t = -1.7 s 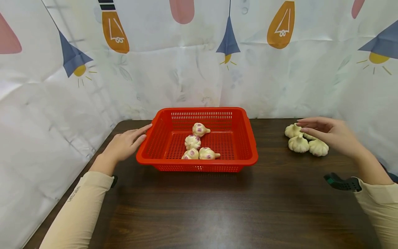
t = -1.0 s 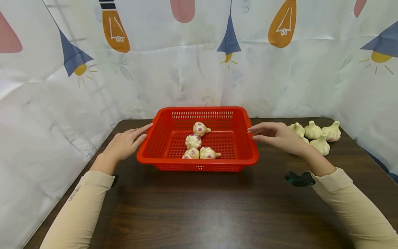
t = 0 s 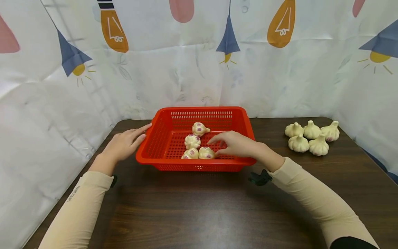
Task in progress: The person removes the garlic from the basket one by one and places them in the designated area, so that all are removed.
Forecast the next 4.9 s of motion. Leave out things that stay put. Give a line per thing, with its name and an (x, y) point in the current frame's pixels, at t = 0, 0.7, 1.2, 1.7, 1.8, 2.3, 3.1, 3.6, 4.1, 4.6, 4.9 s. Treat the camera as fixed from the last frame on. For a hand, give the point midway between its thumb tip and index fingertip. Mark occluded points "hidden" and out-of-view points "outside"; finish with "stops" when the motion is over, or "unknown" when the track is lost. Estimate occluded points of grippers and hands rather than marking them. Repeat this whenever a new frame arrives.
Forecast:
garlic bulb: (207, 154) (206, 153) (206, 153) (208, 152) (209, 152) (213, 146) (225, 136) (240, 132) (262, 128) (280, 126) (292, 125)
right hand: (205, 152) (201, 155) (199, 156) (200, 155) (200, 154) (206, 148) (220, 137) (235, 134) (257, 130) (277, 128) (288, 127)

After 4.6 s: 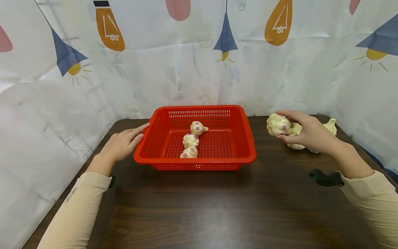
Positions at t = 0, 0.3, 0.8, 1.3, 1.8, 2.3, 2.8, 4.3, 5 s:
garlic bulb: (278, 124) (290, 124) (306, 123) (326, 124) (339, 129) (344, 137) (343, 142) (337, 145) (338, 145)
right hand: (275, 126) (286, 125) (303, 125) (323, 124) (335, 129) (338, 137) (337, 141) (334, 146) (336, 142)

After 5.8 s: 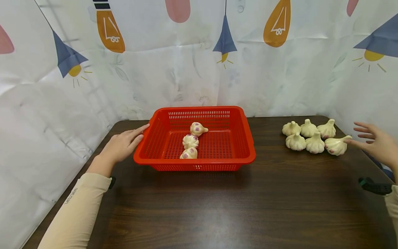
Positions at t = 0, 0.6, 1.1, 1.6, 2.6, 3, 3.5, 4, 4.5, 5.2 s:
right hand: (349, 129) (337, 118) (305, 114) (271, 107) (215, 98) (202, 105) (192, 121) (189, 127) (191, 131) (191, 132)

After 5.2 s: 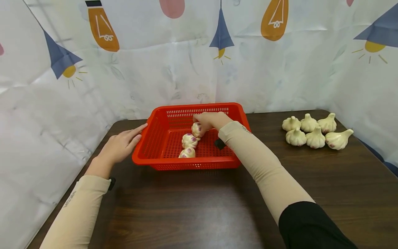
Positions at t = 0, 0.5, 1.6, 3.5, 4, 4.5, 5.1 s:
garlic bulb: (198, 129) (198, 126) (209, 118) (270, 125) (286, 135) (296, 142) (306, 153)
right hand: (190, 131) (190, 127) (203, 118) (266, 126) (282, 134) (290, 144) (298, 152)

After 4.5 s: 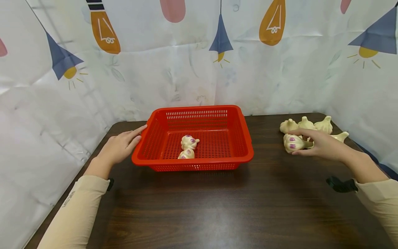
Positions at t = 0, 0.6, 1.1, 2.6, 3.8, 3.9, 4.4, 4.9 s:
garlic bulb: (294, 143) (303, 153) (303, 156) (298, 155) stops
right hand: (287, 145) (296, 153) (294, 157) (297, 147) (231, 128) (222, 131) (189, 146) (176, 152)

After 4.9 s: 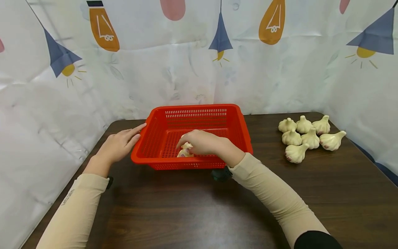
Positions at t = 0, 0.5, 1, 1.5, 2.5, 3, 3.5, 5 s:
garlic bulb: (185, 154) (186, 151) (191, 151) (194, 144) (206, 129) (222, 125) (246, 120) (324, 127)
right hand: (175, 151) (172, 157) (178, 156) (184, 144) (198, 130) (215, 125) (241, 120) (322, 124)

